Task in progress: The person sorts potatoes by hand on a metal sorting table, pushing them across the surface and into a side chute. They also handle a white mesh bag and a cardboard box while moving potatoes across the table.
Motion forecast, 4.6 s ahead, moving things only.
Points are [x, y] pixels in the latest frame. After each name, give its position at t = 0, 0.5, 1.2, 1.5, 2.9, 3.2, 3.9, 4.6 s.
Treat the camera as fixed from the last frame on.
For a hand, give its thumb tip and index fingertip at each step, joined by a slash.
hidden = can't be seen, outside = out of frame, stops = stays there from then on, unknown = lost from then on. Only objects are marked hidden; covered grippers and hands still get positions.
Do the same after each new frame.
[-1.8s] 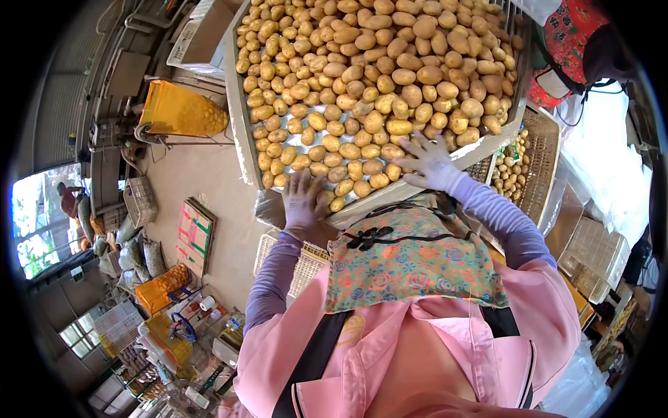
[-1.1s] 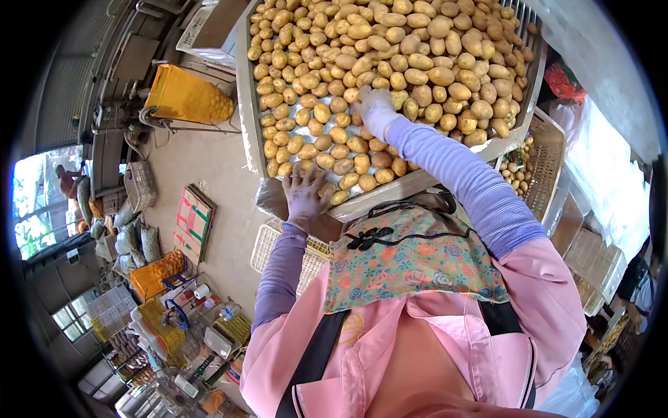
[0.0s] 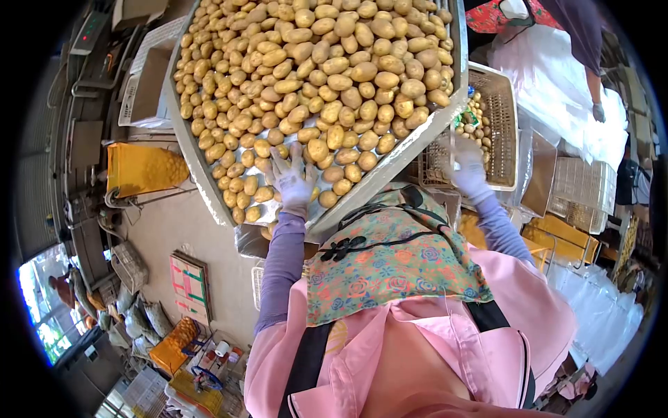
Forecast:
left hand: [309, 165]/[296, 145] [285, 178]/[267, 160] [308, 166]/[298, 148] [303, 208]/[294, 189] [292, 176]/[280, 159] [312, 187]/[300, 168] [318, 188]/[305, 168] [276, 144]/[290, 122]
right hand: [442, 158]/[440, 138] [333, 215]/[316, 205] [338, 202]/[321, 197] [337, 151]/[326, 131] [369, 115]/[380, 85] [363, 157]/[350, 132] [351, 189]/[334, 186] [326, 215]/[332, 210]

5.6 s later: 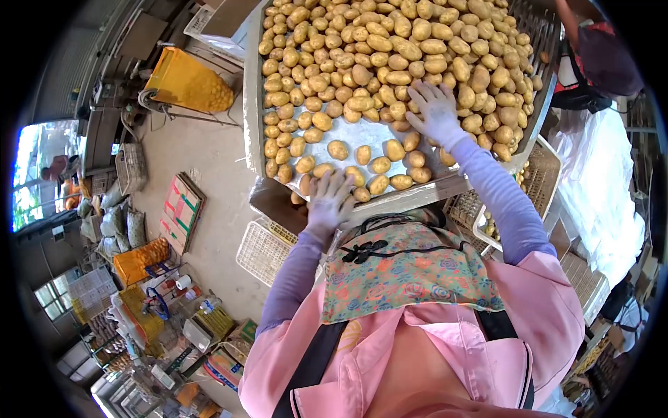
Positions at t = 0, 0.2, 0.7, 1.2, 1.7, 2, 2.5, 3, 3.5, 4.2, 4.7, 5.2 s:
left hand: [351, 194]/[346, 169] [320, 174]/[310, 154] [329, 191]/[328, 174] [363, 157]/[356, 138] [345, 141]/[334, 124] [336, 191]/[337, 171] [358, 166]/[352, 143] [362, 142]/[356, 122] [304, 176]/[299, 166] [327, 191]/[330, 170] [378, 183]/[376, 155] [377, 159]/[368, 134]
right hand: [403, 117]/[405, 92] [380, 117]/[386, 91] [396, 171]/[383, 152] [402, 168]/[398, 153] [380, 179]/[373, 153] [398, 180]/[386, 155] [392, 152]/[390, 147] [416, 126]/[413, 107] [372, 192]/[354, 167] [401, 156]/[395, 134] [416, 71]/[418, 52] [405, 141]/[396, 120]

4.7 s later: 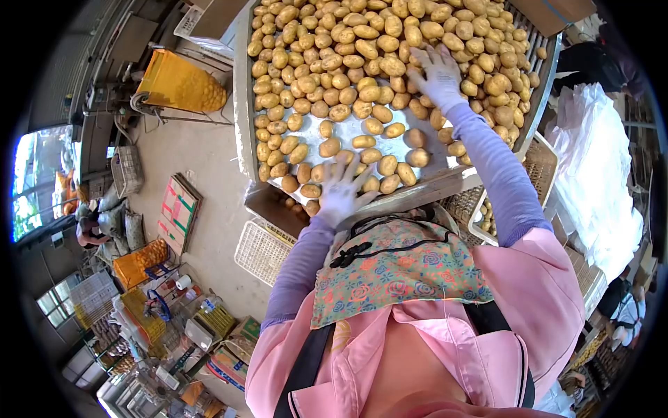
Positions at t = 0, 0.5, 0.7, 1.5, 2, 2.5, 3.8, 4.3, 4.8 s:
left hand: [370, 185]/[368, 158] [369, 161]/[359, 136] [345, 196]/[345, 174] [346, 181]/[348, 166] [356, 166]/[347, 141] [324, 156]/[313, 139] [302, 168]/[293, 152] [350, 113]/[330, 95] [342, 198]/[347, 177]
right hand: [408, 70]/[410, 50] [397, 143]/[388, 122] [407, 169]/[401, 148] [476, 122]/[485, 103] [423, 159]/[418, 137] [342, 204]/[326, 175] [342, 207]/[330, 194] [506, 100]/[514, 91] [428, 151]/[437, 122]

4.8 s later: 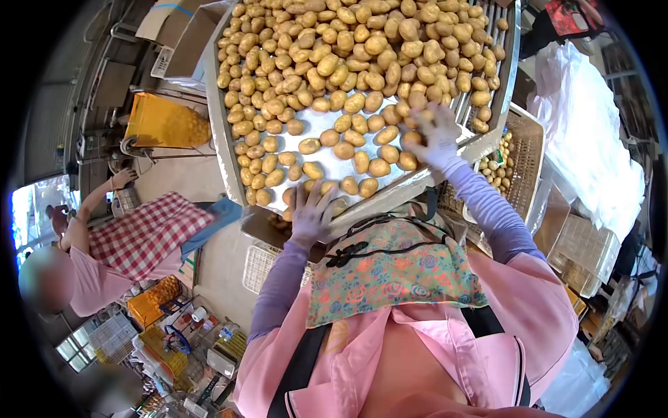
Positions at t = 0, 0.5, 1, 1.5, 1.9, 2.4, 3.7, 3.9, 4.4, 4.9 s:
left hand: [328, 206]/[328, 186] [338, 180]/[327, 158] [307, 164]/[291, 148] [322, 130]/[300, 117] [324, 204]/[319, 180] [334, 135]/[311, 118] [294, 133]/[269, 124] [315, 147]/[292, 132] [294, 187]/[279, 168] [313, 215]/[307, 195]
right hand: [401, 146]/[405, 115] [375, 172]/[358, 154] [335, 213]/[318, 201] [376, 90]/[382, 65] [377, 166]/[368, 136] [358, 165]/[346, 154] [322, 64]/[324, 48] [319, 99]/[320, 82] [331, 202]/[316, 177] [379, 180]/[348, 155]

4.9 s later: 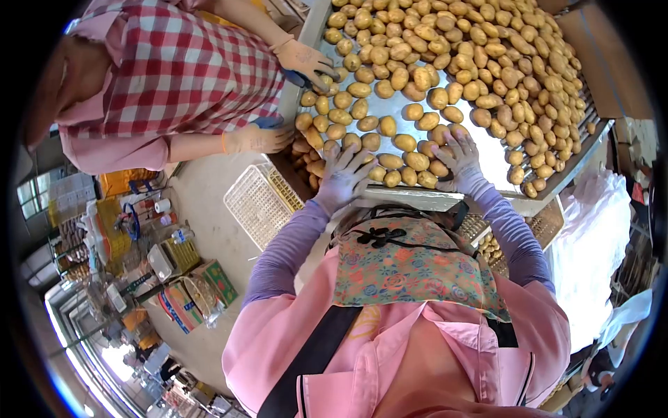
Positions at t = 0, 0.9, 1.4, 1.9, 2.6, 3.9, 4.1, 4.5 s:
cardboard box with plastic liner: hidden hidden hidden hidden [333, 319] [326, 305] [326, 288] [327, 283]
left hand: [368, 176]/[375, 155] [337, 172]/[333, 154] [402, 157]/[396, 138] [334, 193]/[325, 177] [369, 294]/[370, 298] [354, 282]/[355, 283] [361, 273]/[361, 274] [355, 267]/[354, 270]
right hand: [438, 181]/[431, 145] [396, 178]/[383, 146] [433, 170]/[432, 134] [377, 176]/[366, 133] [324, 172]/[303, 148] [325, 166]/[312, 153] stops

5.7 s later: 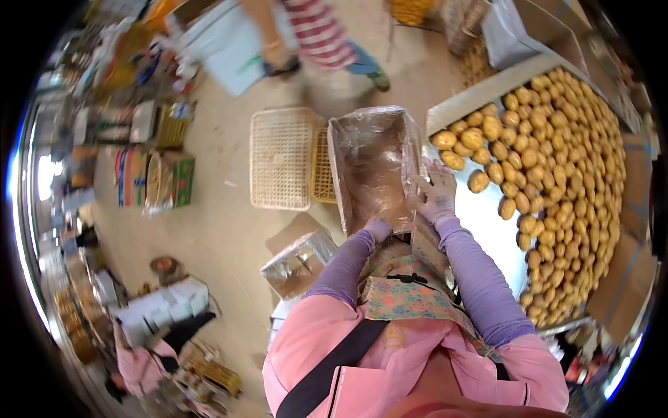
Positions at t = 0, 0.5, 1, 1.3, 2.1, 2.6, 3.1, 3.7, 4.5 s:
cardboard box with plastic liner: [374, 170] [386, 165] [412, 211] [412, 211] [412, 211] [412, 211] [381, 171] [396, 200] [414, 235]
left hand: [391, 234]/[389, 233] [393, 230]/[392, 228] [493, 154]/[498, 129] [542, 185]/[540, 164] [518, 196]/[527, 179] [480, 224]/[497, 207] [361, 205]/[354, 207] [397, 166]/[399, 146] [492, 195]/[507, 181]
right hand: [418, 194]/[418, 178] [418, 192]/[418, 175] [483, 275]/[493, 255] [591, 281]/[599, 277] [558, 231]/[571, 219] [481, 267]/[495, 246] [469, 268]/[480, 247] [457, 261]/[459, 244] [451, 249]/[464, 224]

